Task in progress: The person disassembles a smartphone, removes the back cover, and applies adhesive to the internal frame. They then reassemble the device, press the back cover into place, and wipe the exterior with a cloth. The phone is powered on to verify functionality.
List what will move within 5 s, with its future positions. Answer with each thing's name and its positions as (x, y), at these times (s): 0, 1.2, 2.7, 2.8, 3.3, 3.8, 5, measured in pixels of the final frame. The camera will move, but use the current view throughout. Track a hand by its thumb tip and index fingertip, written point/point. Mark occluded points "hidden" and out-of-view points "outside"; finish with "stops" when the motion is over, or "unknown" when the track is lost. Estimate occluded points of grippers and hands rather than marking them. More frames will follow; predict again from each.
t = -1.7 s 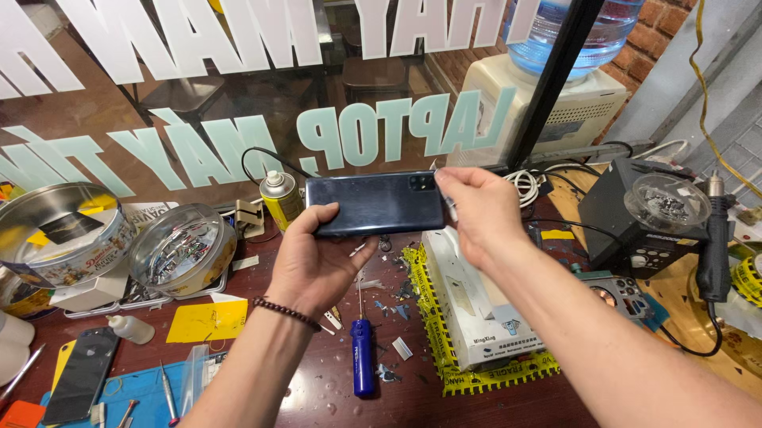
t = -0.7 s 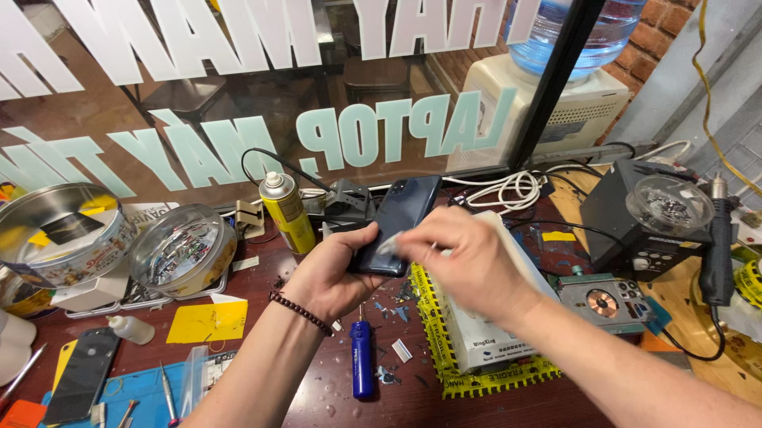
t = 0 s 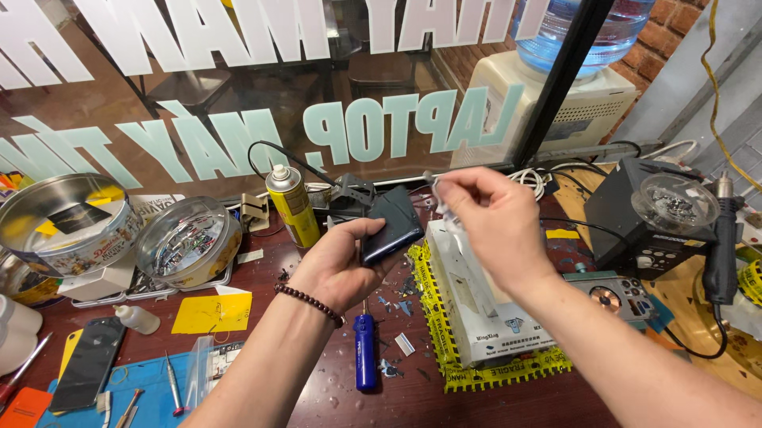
dark blue smartphone: (391, 225) (395, 239) (375, 231) (377, 232) (379, 236) (383, 232) (395, 226)
small white wiping cloth: (442, 200) (457, 175) hidden hidden hidden hidden hidden
left hand: (377, 226)/(388, 226) (356, 200)/(425, 206) (363, 215)/(391, 218) (366, 217)/(393, 219) (369, 222)/(394, 224) (377, 215)/(399, 218) (385, 209)/(400, 201)
right hand: (442, 196)/(437, 192) (454, 162)/(452, 158) (391, 237)/(392, 200) (393, 241)/(394, 204) (398, 249)/(401, 205) (407, 243)/(407, 201) (421, 236)/(419, 195)

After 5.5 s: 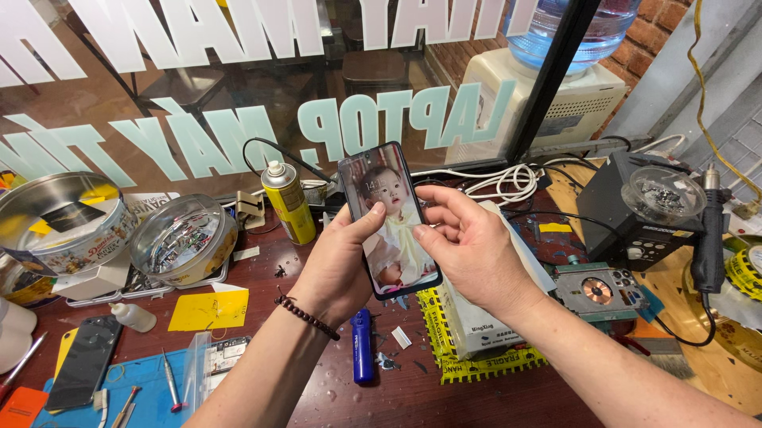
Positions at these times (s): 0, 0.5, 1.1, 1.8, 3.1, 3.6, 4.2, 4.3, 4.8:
dark blue smartphone: (388, 221) (375, 231) (261, 267) (67, 303) outside outside outside outside outside
left hand: (379, 204)/(394, 200) (364, 220)/(375, 212) (262, 240)/(285, 237) outside outside outside outside outside outside
right hand: (416, 231)/(413, 193) (393, 244)/(391, 229) (288, 244)/(292, 222) (62, 289)/(70, 290) outside outside outside outside outside

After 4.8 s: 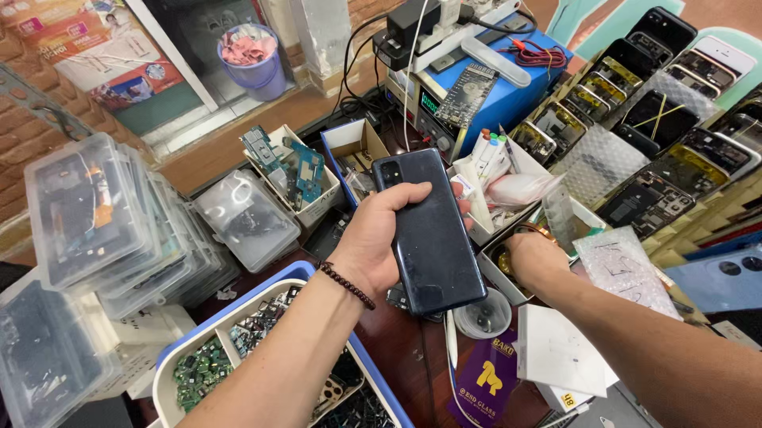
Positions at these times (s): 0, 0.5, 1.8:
dark blue smartphone: (429, 231) (446, 243) (588, 244)
yellow rubber band: (532, 231) (520, 231) (653, 129)
left hand: (424, 186)/(454, 187) (447, 199)/(477, 200) (625, 163)/(637, 165)
right hand: (514, 256)/(513, 257) (519, 250)/(518, 247) (671, 144)/(668, 131)

